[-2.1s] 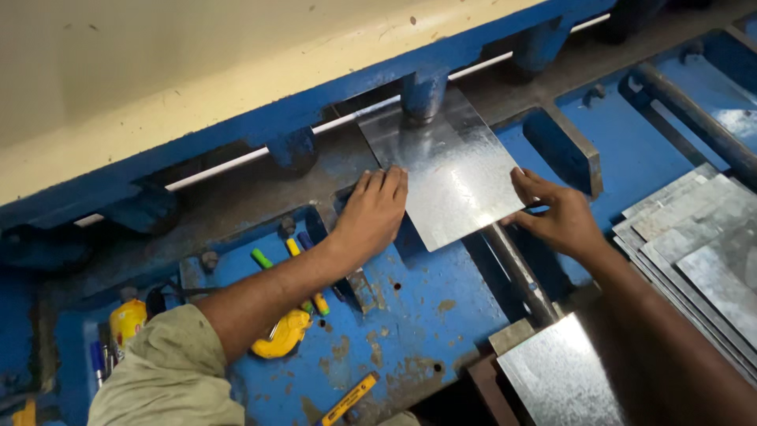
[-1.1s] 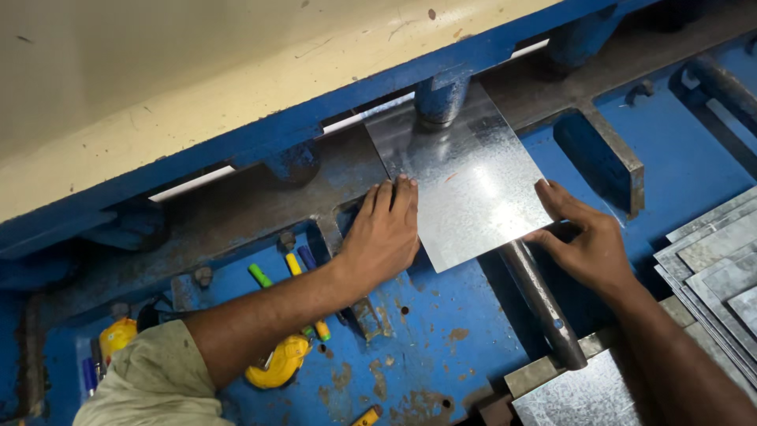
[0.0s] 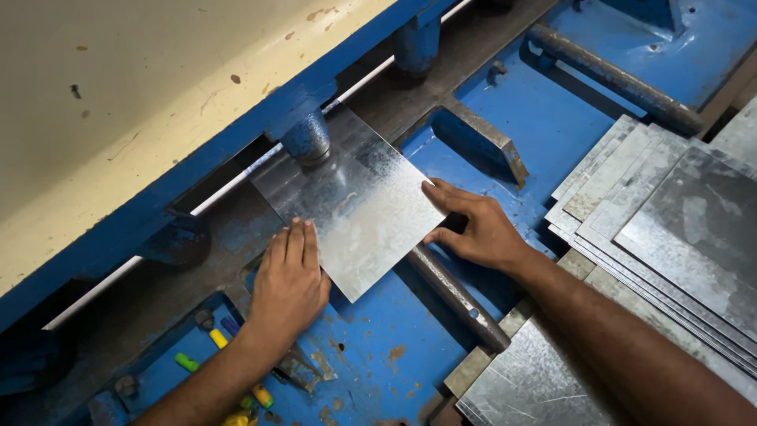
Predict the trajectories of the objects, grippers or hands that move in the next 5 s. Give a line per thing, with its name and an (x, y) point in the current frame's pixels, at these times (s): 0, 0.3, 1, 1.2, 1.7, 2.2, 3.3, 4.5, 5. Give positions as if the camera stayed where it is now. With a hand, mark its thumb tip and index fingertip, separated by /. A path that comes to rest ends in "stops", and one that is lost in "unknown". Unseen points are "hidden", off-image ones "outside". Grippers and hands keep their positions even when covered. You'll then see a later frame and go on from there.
short galvanized metal sheet: (349, 204) (350, 202) (356, 204) (356, 202) (351, 200) (338, 194) (252, 179) hidden hidden
wide galvanized metal sheet: (526, 388) (526, 388) (526, 388) (526, 388) (526, 388) (526, 388) (526, 388) (667, 401) (539, 341)
left hand: (318, 267)/(306, 221) (320, 267)/(306, 221) (325, 270)/(309, 223) (325, 269)/(310, 223) (325, 272)/(307, 219) (325, 263)/(299, 215) (285, 235)/(279, 233) (577, 385)/(550, 377) (364, 301)/(370, 280)
right hand: (425, 242)/(424, 183) (426, 242)/(425, 184) (436, 245)/(432, 189) (438, 243)/(435, 189) (433, 240)/(428, 182) (419, 229)/(414, 168) (576, 264)/(613, 182) outside (450, 423)/(417, 388)

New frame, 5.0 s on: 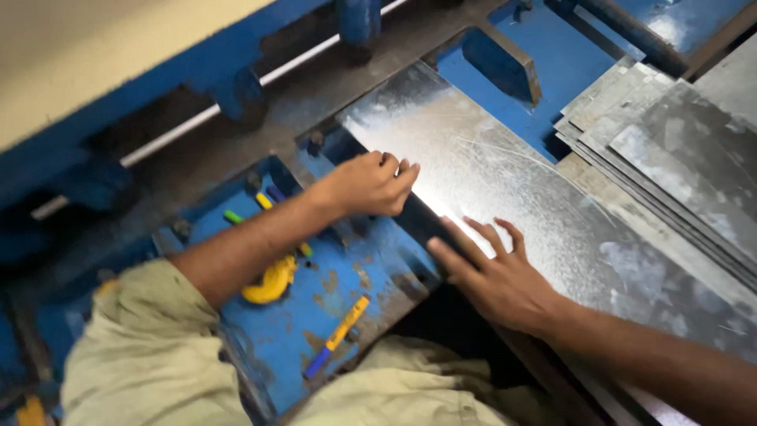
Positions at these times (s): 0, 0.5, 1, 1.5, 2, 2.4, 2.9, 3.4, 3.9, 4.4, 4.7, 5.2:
wide galvanized metal sheet: (538, 225) (489, 199) (474, 213) (467, 200) (473, 184) (465, 175) stops
left hand: (393, 180)/(402, 159) (343, 148)/(347, 139) (422, 244)/(416, 238) (360, 172)/(363, 152) (360, 145)/(357, 119) (361, 141)/(355, 126) (361, 140)/(356, 126) (362, 141)/(357, 126) (357, 139)/(354, 124) (356, 141)/(354, 124) (357, 138)/(354, 122) (362, 138)/(354, 123)
right hand: (456, 280)/(436, 241) (394, 254)/(374, 203) (546, 202)/(555, 189) (523, 163)/(521, 121) (515, 164)/(507, 126) (519, 167)/(509, 130) (522, 162)/(512, 126) (525, 168)/(516, 135) (515, 159)/(506, 124) (509, 154)/(500, 123) (510, 155)/(501, 123) (513, 158)/(506, 126)

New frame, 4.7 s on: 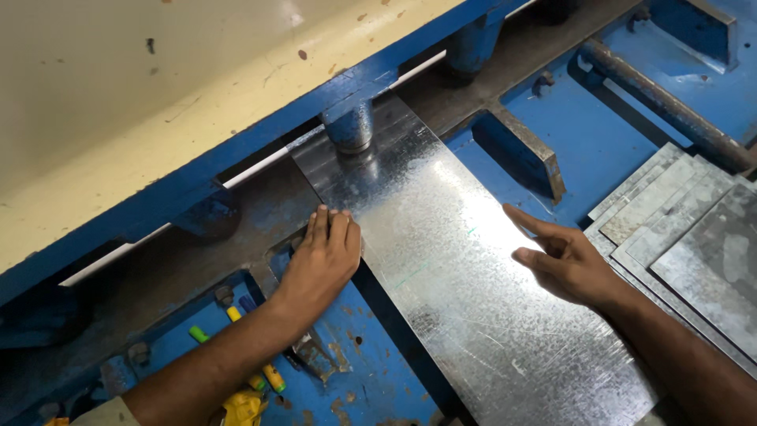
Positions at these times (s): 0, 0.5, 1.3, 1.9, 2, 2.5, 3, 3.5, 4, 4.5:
wide galvanized metal sheet: (471, 269) (468, 269) (473, 278) (477, 286) (476, 286) (441, 248) (383, 222) (390, 207) (384, 205) (383, 203)
left hand: (345, 234)/(341, 217) (351, 235)/(342, 219) (347, 242)/(343, 218) (346, 245)/(342, 228) (346, 245)/(342, 230) (334, 233)/(338, 201) (378, 295)/(377, 279) (351, 261)/(349, 251) (350, 254)/(346, 246) (349, 253)/(345, 242)
right hand: (520, 252)/(508, 209) (523, 254)/(512, 211) (525, 257)/(516, 213) (522, 256)/(510, 212) (523, 256)/(510, 211) (494, 217)/(505, 149) (506, 271)/(466, 172) (482, 254)/(471, 203) (468, 249)/(462, 197) (464, 249)/(459, 193)

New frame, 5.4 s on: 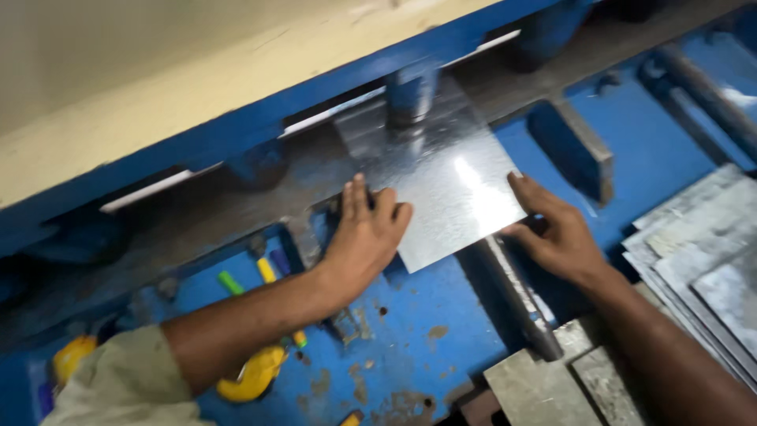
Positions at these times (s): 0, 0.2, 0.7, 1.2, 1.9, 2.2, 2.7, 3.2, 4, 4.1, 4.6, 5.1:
wide galvanized metal sheet: (428, 175) (423, 175) (419, 170) (421, 168) (427, 169) (428, 167) (428, 166) (439, 176) (441, 174) (443, 173) (435, 175) (434, 176)
right hand: (502, 231)/(509, 178) (496, 231)/(502, 180) (488, 228)/(498, 172) (489, 225)/(501, 169) (496, 224)/(508, 168) (496, 223)/(508, 167) (498, 221)/(511, 166) (510, 227)/(519, 171) (515, 228)/(521, 174) (514, 227)/(523, 171) (508, 227)/(518, 175) (507, 228)/(516, 176)

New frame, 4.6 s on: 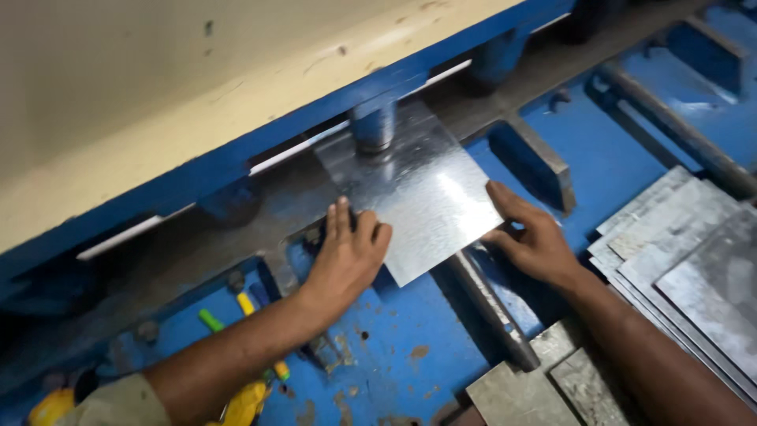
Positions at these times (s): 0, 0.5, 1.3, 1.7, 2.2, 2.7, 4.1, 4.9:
wide galvanized metal sheet: (409, 192) (407, 193) (412, 187) (408, 190) (419, 176) (360, 190) hidden hidden
left hand: (374, 237)/(373, 227) (372, 237)/(371, 231) (372, 241)/(371, 223) (371, 241)/(369, 227) (379, 237)/(372, 218) (323, 234)/(309, 224) (533, 354)/(548, 334) outside
right hand: (484, 237)/(489, 186) (484, 238)/(488, 187) (485, 238)/(489, 185) (484, 239)/(487, 187) (481, 228)/(497, 169) (486, 214)/(507, 155) outside outside

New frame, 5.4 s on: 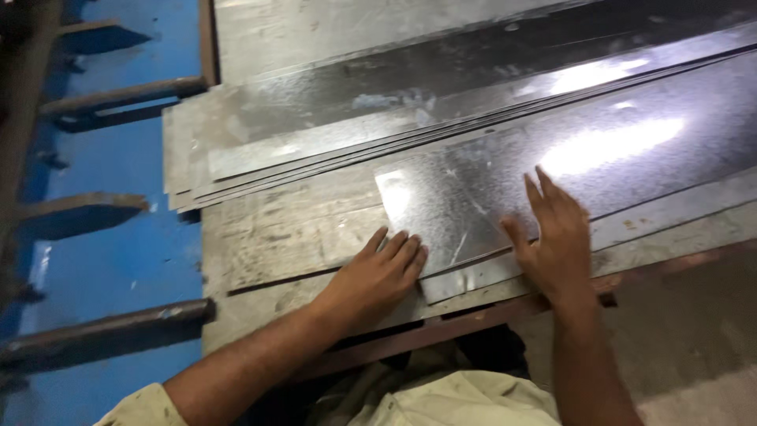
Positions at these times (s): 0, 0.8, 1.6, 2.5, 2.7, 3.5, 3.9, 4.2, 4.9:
long scratched metal strip with marks: (574, 168) (471, 231) (259, 337) (323, 287) (328, 295) (261, 323) (209, 356) (188, 369) (131, 380)
left hand: (398, 280)/(418, 247) (367, 304)/(357, 291) outside (215, 397)/(221, 356) (245, 384)/(246, 359) (90, 406)/(93, 382) (36, 425)/(15, 403) (188, 397)/(180, 398) (42, 412)/(15, 401)
right hand: (501, 219)/(523, 179) (493, 266)/(468, 232) (408, 368)/(388, 343) (440, 341)/(422, 301) (445, 344)/(422, 299) (443, 326)/(397, 295) (403, 367)/(372, 289) (352, 256)/(305, 220) (144, 247)/(103, 214)

